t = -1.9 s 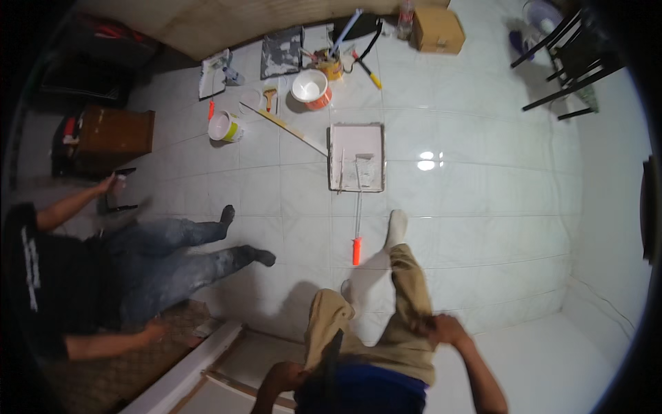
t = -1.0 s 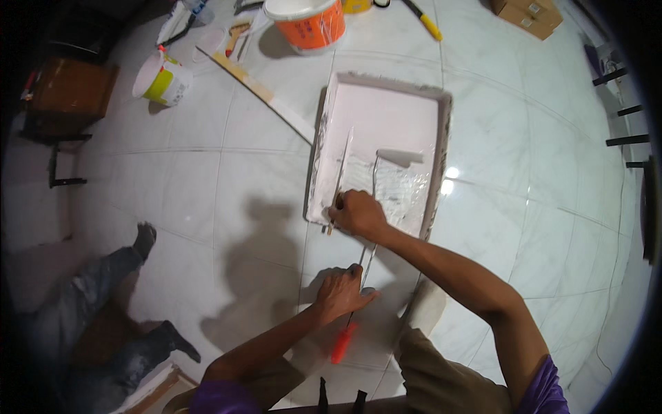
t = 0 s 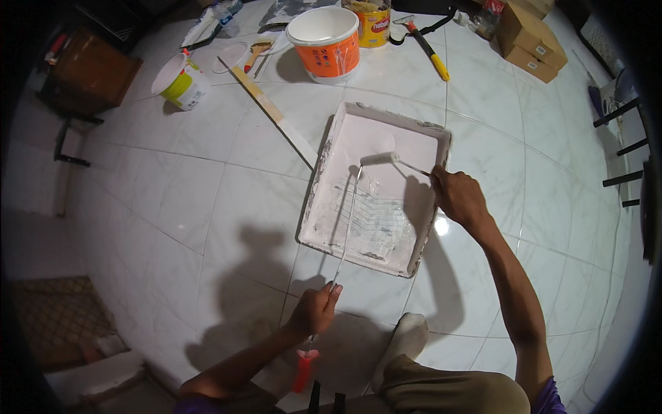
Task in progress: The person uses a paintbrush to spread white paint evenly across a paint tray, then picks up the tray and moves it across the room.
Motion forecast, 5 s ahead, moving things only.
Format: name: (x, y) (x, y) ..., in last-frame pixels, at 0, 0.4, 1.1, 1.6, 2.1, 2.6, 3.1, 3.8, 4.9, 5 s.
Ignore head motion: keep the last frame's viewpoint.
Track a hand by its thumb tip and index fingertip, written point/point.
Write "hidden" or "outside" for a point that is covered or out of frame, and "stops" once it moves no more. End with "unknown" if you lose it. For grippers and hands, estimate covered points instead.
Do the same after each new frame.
long paint roller with orange handle: (342, 257) (317, 232) (281, 202) (300, 201) (311, 191) (310, 191) (315, 194) (306, 219) (304, 217) (306, 211)
thin paint-covered paintbrush: (418, 171) (415, 175) (418, 183) (411, 174) (374, 173) (411, 162) (372, 159) (414, 147) (364, 160) (359, 156)
left hand: (340, 290)/(334, 297) (316, 253)/(304, 270) (266, 219)/(251, 224) (278, 215)/(274, 223) (289, 203)/(284, 222) (286, 208)/(279, 230) (285, 215)/(278, 234) (283, 234)/(277, 238) (273, 240)/(264, 250) (274, 236)/(264, 247)
right hand: (435, 181)/(439, 178) (430, 192)/(431, 179) (430, 209)/(432, 202) (418, 212)/(427, 209) (392, 205)/(397, 204) (410, 198)/(414, 199) (383, 192)/(386, 191) (450, 183)/(453, 180) (386, 194)/(389, 196) (382, 188)/(384, 192)

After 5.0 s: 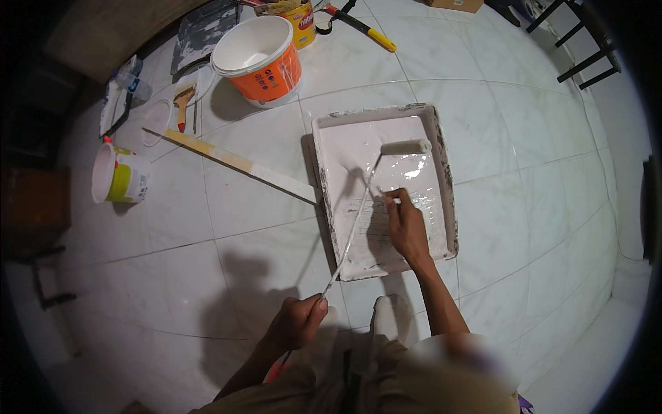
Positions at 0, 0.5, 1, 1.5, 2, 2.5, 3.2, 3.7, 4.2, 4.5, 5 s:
long paint roller with orange handle: (341, 263) (327, 248) (326, 240) (320, 240) (315, 238) (319, 238) (318, 238) (328, 242) (326, 237) (330, 238) (332, 240)
thin paint-covered paintbrush: (380, 189) (369, 185) (364, 188) (378, 191) (371, 191) (380, 187) (393, 176) (392, 180) (427, 168) (423, 175) (412, 177)
left hand: (322, 302)/(317, 315) (318, 278)/(313, 295) (316, 271)/(309, 292) (309, 273)/(302, 295) (304, 275)/(300, 296) (309, 277)/(302, 297) (311, 279)/(303, 298) (318, 279)/(309, 299) (314, 287)/(307, 293) (315, 278)/(309, 298) (317, 278)/(311, 299)
right hand: (392, 198)/(393, 199) (386, 197)/(386, 196) (376, 196)/(377, 197) (382, 211)/(384, 212) (381, 205)/(382, 205) (390, 198)/(390, 201) (404, 187)/(402, 188) (402, 194)/(404, 197) (431, 185)/(433, 186) (433, 189)/(433, 191) (424, 195)/(424, 200)

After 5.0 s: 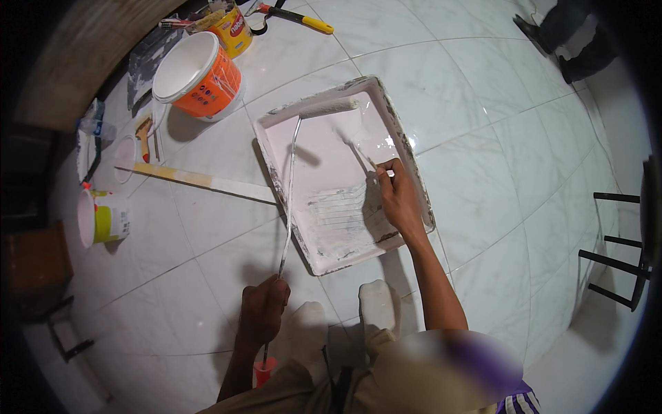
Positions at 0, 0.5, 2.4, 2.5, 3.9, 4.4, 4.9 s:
thin paint-covered paintbrush: (366, 157) (378, 149) (381, 148) (377, 153) (351, 152) (326, 175) (326, 160)
right hand: (382, 173)/(384, 179) (390, 163)/(391, 165) (390, 169)/(390, 170) (386, 171)/(387, 173) (361, 174)/(361, 176) (343, 180)/(346, 182) (341, 182)/(343, 183)

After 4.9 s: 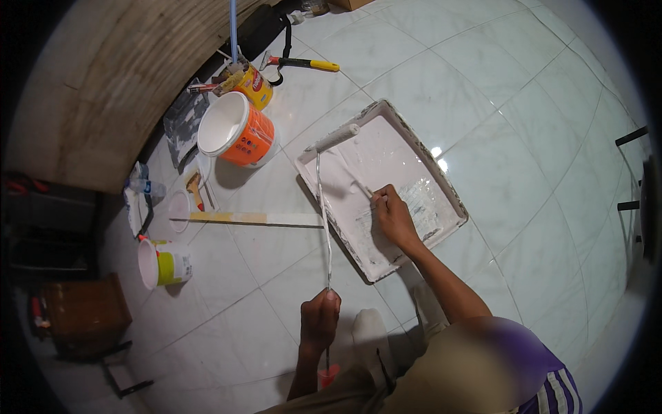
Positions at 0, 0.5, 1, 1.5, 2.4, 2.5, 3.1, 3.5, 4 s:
long paint roller with orange handle: (330, 259) (327, 259) (326, 259) (328, 260) (328, 260) (327, 260) (321, 271) stops
thin paint-covered paintbrush: (360, 184) (355, 196) (356, 191) (359, 200) (360, 195) (364, 188) (369, 182) (373, 184) (375, 182)
right hand: (376, 200)/(379, 201) (371, 204)/(374, 205) (372, 205)/(374, 205) (372, 209)/(375, 209) (378, 201)/(380, 201) (378, 201)/(380, 201) (383, 196)/(386, 198) (389, 196)/(390, 199) (389, 196)/(392, 198)

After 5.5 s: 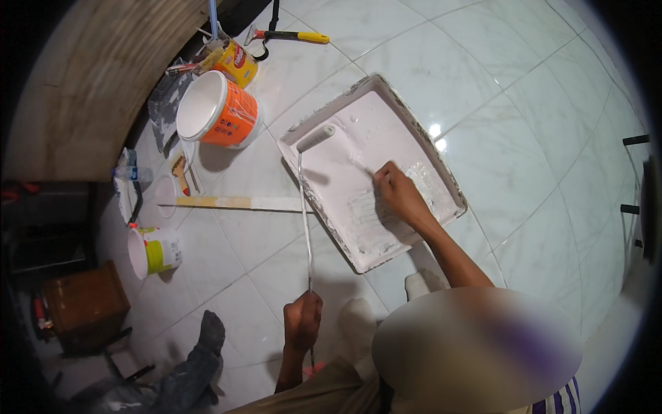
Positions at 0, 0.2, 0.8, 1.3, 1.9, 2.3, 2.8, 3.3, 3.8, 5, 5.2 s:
thin paint-covered paintbrush: (365, 170) (363, 176) (375, 156) (372, 170) (378, 167) (382, 157) (377, 165) (388, 147) (389, 152) (396, 144) (395, 150)
right hand: (380, 177)/(382, 180) (379, 180)/(380, 182) (389, 167)/(390, 169) (389, 169)/(391, 172) (390, 171)/(392, 174) (396, 165)/(396, 169) (399, 164)/(400, 168) (401, 163)/(402, 166) (403, 160)/(403, 164) (410, 155)/(410, 159) (411, 156)/(411, 160)

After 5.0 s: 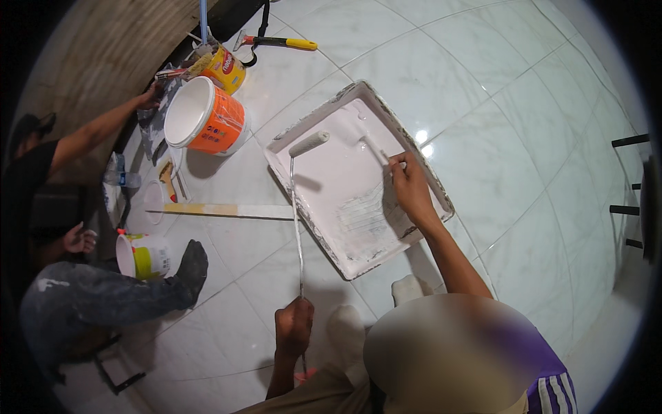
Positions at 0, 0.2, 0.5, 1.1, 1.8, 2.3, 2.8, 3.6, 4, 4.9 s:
long paint roller with orange handle: (302, 265) (304, 264) (304, 264) (307, 262) (308, 264) (305, 253) (307, 241) (305, 247) (309, 259) (305, 257)
left hand: (303, 299)/(310, 317) (305, 303)/(310, 318) (312, 308)/(309, 315) (309, 300)/(313, 315) (314, 308)/(310, 315) (309, 307)/(306, 315) (310, 291)/(313, 309) stops
right hand: (395, 164)/(396, 168) (396, 165)/(396, 169) (395, 171)/(394, 170) (404, 171)/(403, 167) (405, 170)/(404, 166) (402, 174)/(402, 171) (399, 172)/(400, 165) (395, 176)/(394, 173) (395, 174)/(393, 173) (389, 176)/(386, 177)

